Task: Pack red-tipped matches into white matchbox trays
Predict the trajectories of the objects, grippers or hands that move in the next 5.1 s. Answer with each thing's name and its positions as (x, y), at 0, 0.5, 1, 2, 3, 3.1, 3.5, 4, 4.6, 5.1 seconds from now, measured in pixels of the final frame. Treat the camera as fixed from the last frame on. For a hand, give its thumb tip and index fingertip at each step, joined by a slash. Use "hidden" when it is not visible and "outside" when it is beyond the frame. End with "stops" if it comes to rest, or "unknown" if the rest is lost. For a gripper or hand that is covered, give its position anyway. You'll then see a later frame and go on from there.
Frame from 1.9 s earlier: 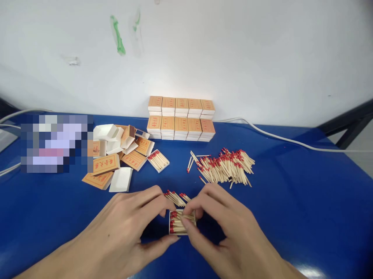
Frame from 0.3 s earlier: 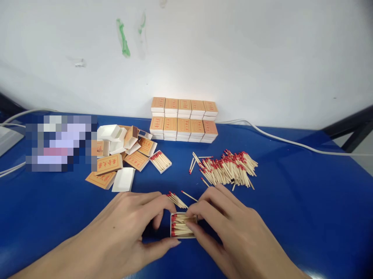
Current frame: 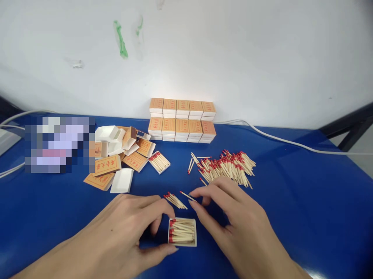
white matchbox tray with matches: (182, 232) (179, 237) (180, 236) (178, 225) (177, 226) (177, 227) (176, 225) (177, 227) (177, 221) (181, 205)
bunch of red-tipped matches: (175, 201) (175, 201) (175, 201) (175, 222) hidden hidden hidden hidden hidden hidden
red-tipped match: (188, 196) (180, 194) (171, 187) (171, 187) (171, 187) (171, 187) (175, 195) (183, 211) hidden hidden
left hand: (166, 238)/(164, 230) (161, 243)/(157, 237) (164, 247)/(155, 237) (164, 233)/(159, 225) (167, 221)/(166, 229) (167, 223)/(165, 230) (172, 243)/(168, 215) (165, 232)/(171, 220) (166, 227)/(169, 215) (167, 216)/(170, 193)
right hand: (195, 201)/(192, 200) (191, 194)/(192, 203) (183, 199)/(185, 207) (189, 217)/(185, 226) (191, 217)/(185, 226) (192, 211)/(185, 220) (181, 189)/(174, 191) (179, 204)/(177, 204) (184, 224)/(178, 213) (186, 213)/(181, 199)

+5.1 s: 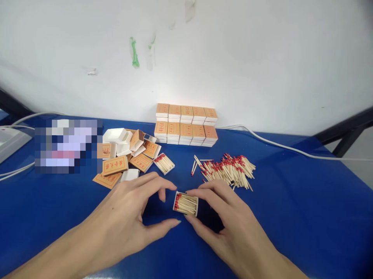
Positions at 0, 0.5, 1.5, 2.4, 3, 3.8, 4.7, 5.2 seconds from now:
white matchbox tray with matches: (186, 204) (186, 205) (189, 204) (187, 197) (174, 188) (179, 191) (173, 184) (173, 184)
white matchbox tray with matches: (164, 164) (166, 163) (165, 176) (163, 193) (160, 197) stops
left hand: (173, 214)/(176, 192) (164, 187)/(172, 170) (165, 185)/(170, 173) (169, 198)/(177, 182) (162, 201)/(173, 175) (170, 203)/(175, 170) (160, 207)/(171, 167) (159, 210)/(171, 170)
right hand: (191, 212)/(187, 199) (182, 220)/(186, 183) (190, 216)/(184, 194) (188, 207)/(182, 186) (185, 198)/(169, 185) (189, 206)/(174, 184) (169, 199)/(169, 204) (169, 198)/(170, 207)

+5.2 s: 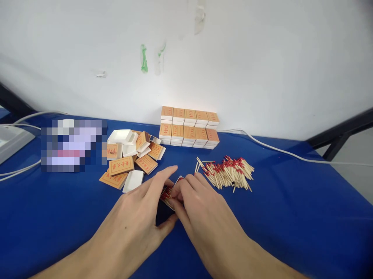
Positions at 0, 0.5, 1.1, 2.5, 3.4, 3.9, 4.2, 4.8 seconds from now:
white matchbox tray with matches: (178, 184) (178, 184) (178, 184) (186, 191) stops
left hand: (165, 209)/(178, 170) (170, 208)/(176, 169) (170, 208)/(177, 169) (163, 195)/(175, 159) (166, 196)/(173, 158) (163, 197)/(170, 158) (166, 197)/(173, 160) (166, 196)/(174, 162)
right hand: (174, 197)/(176, 206) (185, 186)/(185, 191) (187, 187)/(186, 190) (189, 202)/(182, 186) (187, 202)/(180, 187) (188, 199)/(179, 186) (186, 198)/(177, 180) (179, 203)/(174, 179)

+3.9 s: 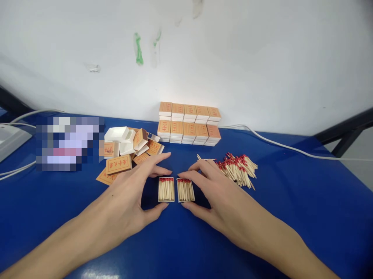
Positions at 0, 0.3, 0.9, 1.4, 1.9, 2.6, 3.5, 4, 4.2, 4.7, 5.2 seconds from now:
white matchbox tray with matches: (185, 190) (183, 187) (184, 189) (185, 191) (178, 185) (181, 161) stops
white matchbox tray with matches: (166, 190) (168, 190) (168, 189) (168, 190) (162, 183) (167, 160) stops
empty white matchbox tray: (130, 181) (130, 181) (130, 181) (130, 181) (130, 181) hidden hidden (164, 196) (164, 199) (173, 203) (173, 205)
red-tipped match: hidden hidden hidden hidden hidden hidden (211, 186) (209, 185) (204, 187) (195, 193) (197, 196)
left hand: (162, 196)/(168, 156) (164, 196)/(171, 158) (165, 196)/(172, 160) (165, 199)/(169, 156) (161, 177)/(155, 137) (139, 164)/(131, 183) (152, 184)/(139, 204) (164, 203)/(171, 182) (161, 205)/(171, 183) (163, 208)/(169, 198) (164, 209)/(168, 201)
right hand: (187, 199)/(178, 185) (185, 197)/(176, 179) (178, 202)/(172, 178) (178, 200)/(171, 182) (172, 195)/(168, 176) (173, 168)/(171, 155) (206, 172)/(204, 164) (211, 183)/(213, 186) (207, 183)/(209, 190) (199, 187)/(201, 193) (197, 166)/(197, 169)

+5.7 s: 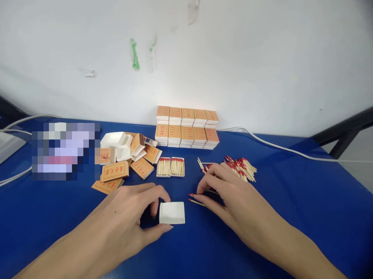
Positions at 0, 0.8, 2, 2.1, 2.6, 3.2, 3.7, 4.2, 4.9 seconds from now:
red-tipped match: hidden hidden hidden hidden (213, 191) (201, 193) (202, 197) stops
right hand: (197, 194)/(200, 198) (198, 199)/(204, 203) (197, 201)/(203, 204) (196, 197)/(204, 202) (220, 190)/(216, 191) (203, 189)/(209, 197) (203, 162)/(205, 165) (196, 157)/(198, 163) (204, 167)/(207, 170)

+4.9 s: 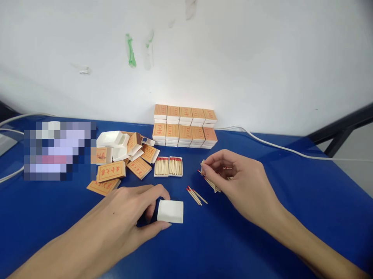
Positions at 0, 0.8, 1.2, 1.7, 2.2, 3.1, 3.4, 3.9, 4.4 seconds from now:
red-tipped match: (203, 167) (207, 181) (209, 185) (216, 204) (201, 191) (197, 192) hidden hidden hidden
right hand: (202, 167)/(205, 170) (210, 182)/(207, 186) (215, 184)/(210, 186) (223, 200)/(218, 201) (209, 189)/(211, 197) (203, 186)/(204, 195) (212, 163)/(211, 166) (207, 158)/(206, 163) (212, 167)/(205, 161)

